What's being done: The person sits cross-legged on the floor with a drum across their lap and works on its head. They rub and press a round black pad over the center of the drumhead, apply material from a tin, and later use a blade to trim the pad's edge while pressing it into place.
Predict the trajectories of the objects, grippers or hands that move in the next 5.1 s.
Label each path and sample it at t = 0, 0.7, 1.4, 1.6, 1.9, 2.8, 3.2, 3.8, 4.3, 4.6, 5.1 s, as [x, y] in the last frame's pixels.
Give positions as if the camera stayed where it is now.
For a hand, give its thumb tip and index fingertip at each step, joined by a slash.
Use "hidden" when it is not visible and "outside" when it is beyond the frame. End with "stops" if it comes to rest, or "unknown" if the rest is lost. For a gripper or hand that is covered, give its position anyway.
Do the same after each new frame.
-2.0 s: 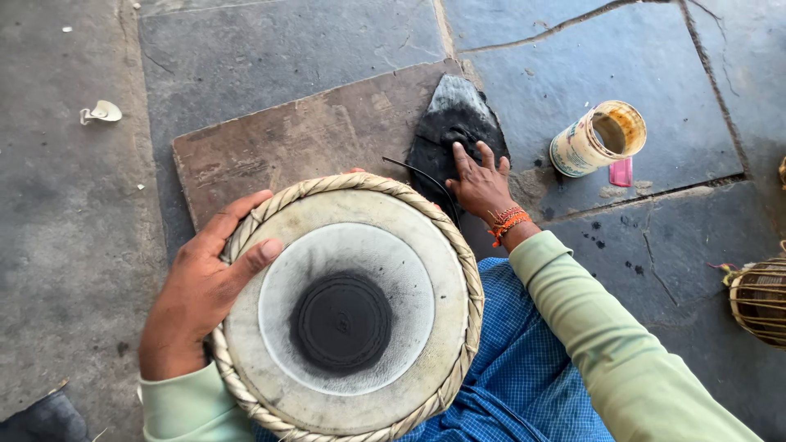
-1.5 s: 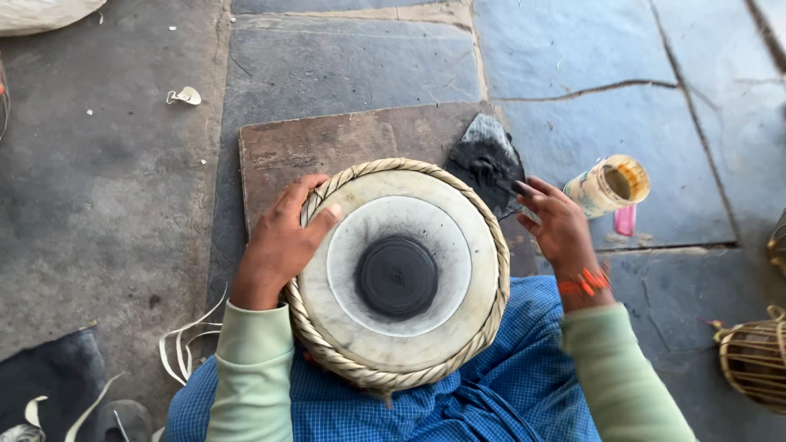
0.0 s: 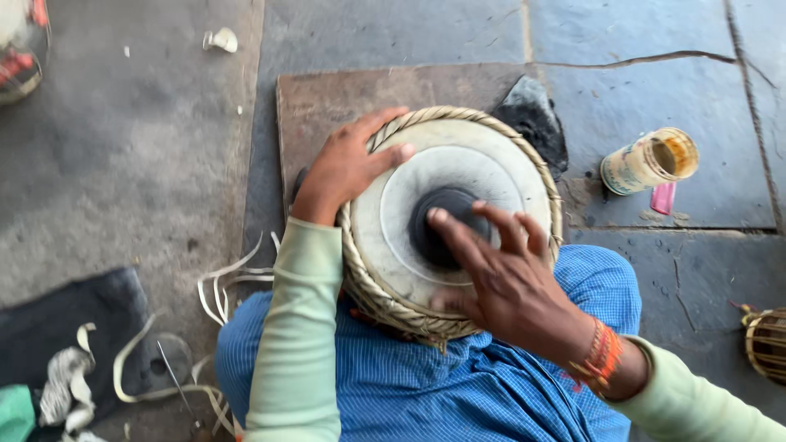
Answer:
tabla drum with braided rim and black center: [450, 222] [445, 218] [451, 207] [451, 209] [453, 207] [456, 209] [446, 211] [452, 208] stops
left hand: [411, 152]/[400, 109] [418, 160]/[398, 102] [420, 155]/[401, 100] [421, 157]/[404, 101] [422, 157]/[404, 100] [412, 167]/[373, 117] [428, 163]/[399, 92] [429, 159]/[403, 96] stops
right hand: [446, 313]/[455, 224] [480, 284]/[478, 211] [461, 303]/[470, 202] [457, 300]/[464, 202] [458, 309]/[464, 209] [494, 249]/[518, 187] [504, 240]/[501, 170] [469, 284]/[475, 187] [467, 274]/[478, 177] [463, 278]/[472, 181] [468, 271]/[480, 178]

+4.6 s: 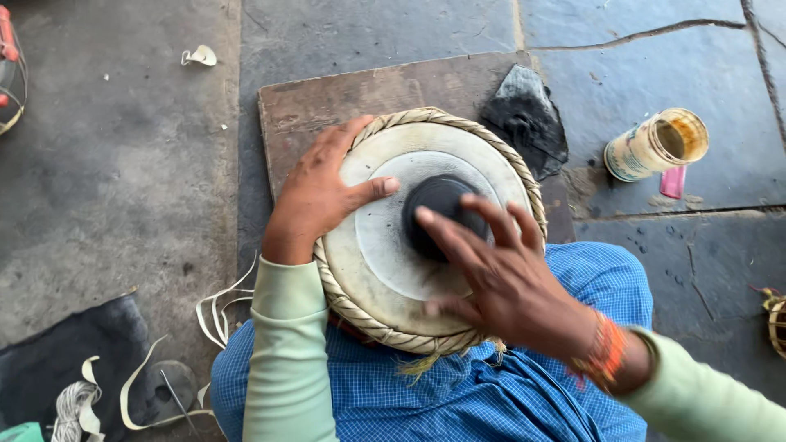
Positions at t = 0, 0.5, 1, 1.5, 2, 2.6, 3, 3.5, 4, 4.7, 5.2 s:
left hand: [398, 188]/[367, 119] [399, 188]/[366, 118] [400, 185]/[365, 114] [397, 178]/[367, 113] [394, 176]/[368, 120] [394, 177]/[369, 120] [394, 176]/[368, 120] [393, 178]/[369, 124] [381, 184]/[337, 137] [398, 164]/[373, 108] [401, 164]/[374, 116]
right hand: [436, 314]/[438, 211] [444, 304]/[448, 205] [453, 301]/[463, 214] [499, 223]/[513, 152] [443, 291]/[441, 196] [433, 305]/[435, 198] [438, 304]/[434, 200] [429, 306]/[429, 212] [478, 263]/[485, 197] [435, 290]/[439, 196] [427, 310]/[424, 208]

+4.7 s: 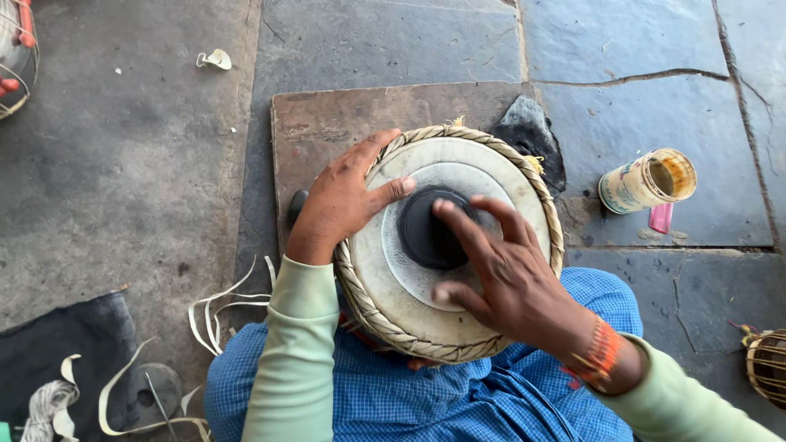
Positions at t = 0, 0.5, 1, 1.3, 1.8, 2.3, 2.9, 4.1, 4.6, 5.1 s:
tabla drum with braided rim and black center: [447, 243] [449, 241] [451, 244] [453, 242] [453, 244] [447, 254] [462, 253] [450, 250] stops
left hand: [412, 184]/[391, 128] [415, 184]/[391, 136] [414, 189]/[390, 141] [416, 188]/[391, 138] [415, 190]/[388, 141] [401, 187]/[354, 133] [442, 274]/[451, 263] [390, 164]/[389, 141] [391, 164]/[374, 159] [392, 170]/[395, 143]
right hand: [443, 311]/[453, 219] [435, 330]/[438, 229] [431, 316]/[437, 220] [432, 331]/[434, 232] [432, 318]/[440, 227] [492, 269]/[504, 203] [512, 262]/[529, 197] [461, 364]/[448, 262] [437, 354]/[437, 253] [441, 342]/[445, 245]

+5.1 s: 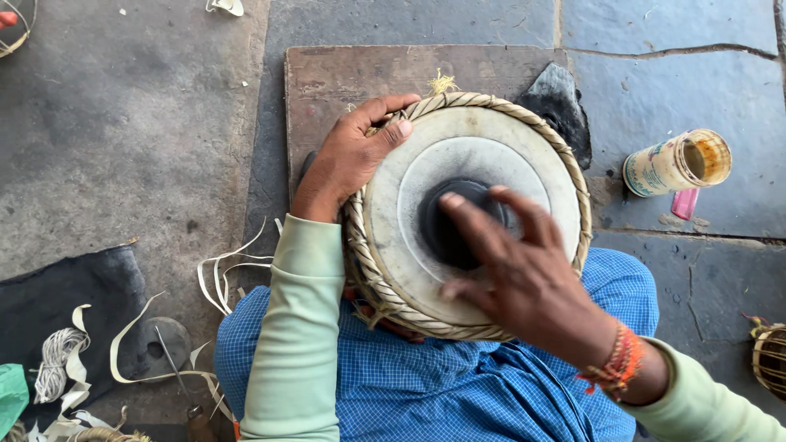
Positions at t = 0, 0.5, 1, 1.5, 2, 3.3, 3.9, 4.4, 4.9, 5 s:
tabla drum with braided rim and black center: [467, 217] [468, 217] [469, 216] [470, 215] [469, 218] [474, 217] [476, 216] [492, 221] [507, 220] [506, 221]
left hand: [411, 126]/[415, 98] [408, 127]/[402, 105] [409, 127]/[411, 101] [409, 127]/[408, 102] [402, 132]/[395, 114] [428, 135]/[420, 95] [430, 138]/[422, 97] [464, 200]/[475, 203] [470, 173]/[489, 118] [446, 135]/[432, 58]
right hand: [454, 307]/[466, 206] [455, 304]/[472, 202] [454, 306]/[469, 206] [447, 324]/[455, 223] [492, 285]/[513, 216] [483, 318]/[502, 214] [493, 307]/[510, 212] [543, 274]/[577, 199] [545, 276]/[578, 201] [535, 283]/[560, 207]

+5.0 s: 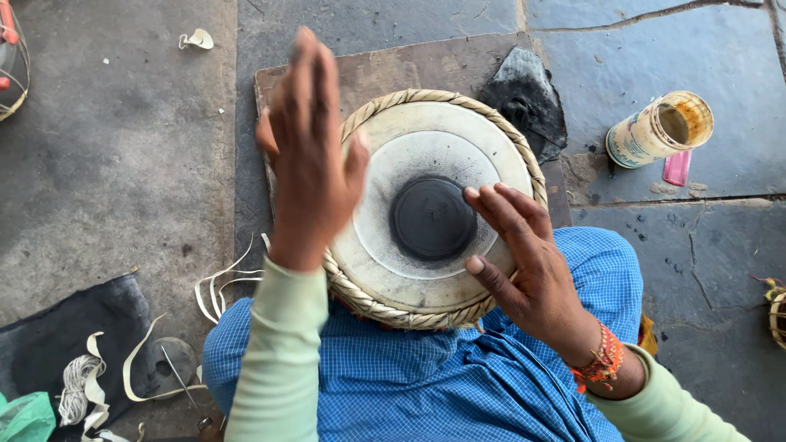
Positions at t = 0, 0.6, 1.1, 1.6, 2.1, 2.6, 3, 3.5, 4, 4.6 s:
tabla drum with braided rim and black center: [427, 209] [422, 208] [423, 207] [420, 206] [406, 217] stops
left hand: [369, 135]/[333, 66] [355, 129]/[354, 103] [355, 130]/[353, 104] [353, 133]/[350, 106] [321, 138]/[308, 143] [339, 136]/[353, 100] stops
right hand: [462, 265]/[475, 189] [429, 307]/[436, 205] [423, 317]/[427, 212] [417, 307]/[417, 216] [469, 225]/[493, 158] [451, 254]/[458, 173] [429, 325]/[413, 226] [425, 311]/[418, 211] [416, 302]/[412, 207] [407, 312]/[401, 212]

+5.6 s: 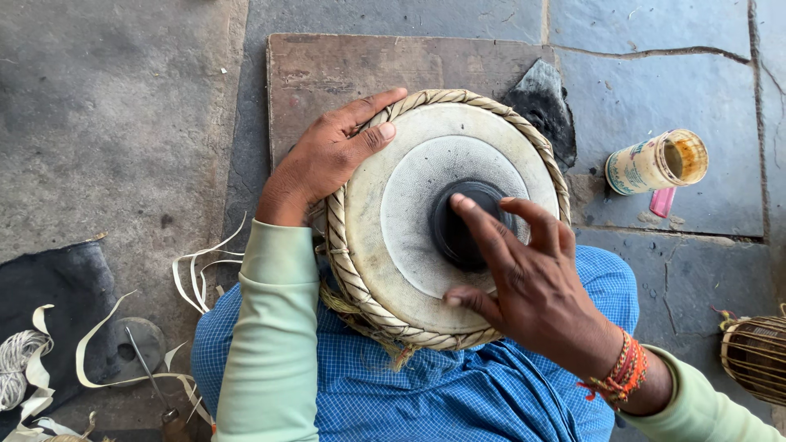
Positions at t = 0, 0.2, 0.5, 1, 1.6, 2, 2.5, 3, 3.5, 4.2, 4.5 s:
left hand: [393, 131]/[403, 92] [394, 134]/[402, 96] [378, 123]/[369, 107] [412, 135]/[413, 91] [401, 121]/[408, 92] [400, 118]/[406, 91] [399, 119]/[405, 91] [406, 124]/[403, 86] [406, 125]/[403, 90] [404, 128]/[399, 92] [400, 129]/[388, 100]
right hand: [453, 314]/[469, 216] [468, 300]/[495, 206] [511, 264]/[542, 197] [495, 279]/[518, 187] [462, 294]/[478, 192] [456, 322]/[461, 213] [469, 288]/[496, 195] [471, 312]/[467, 213] [472, 296]/[477, 189] [458, 282]/[476, 185] [488, 284]/[509, 212]

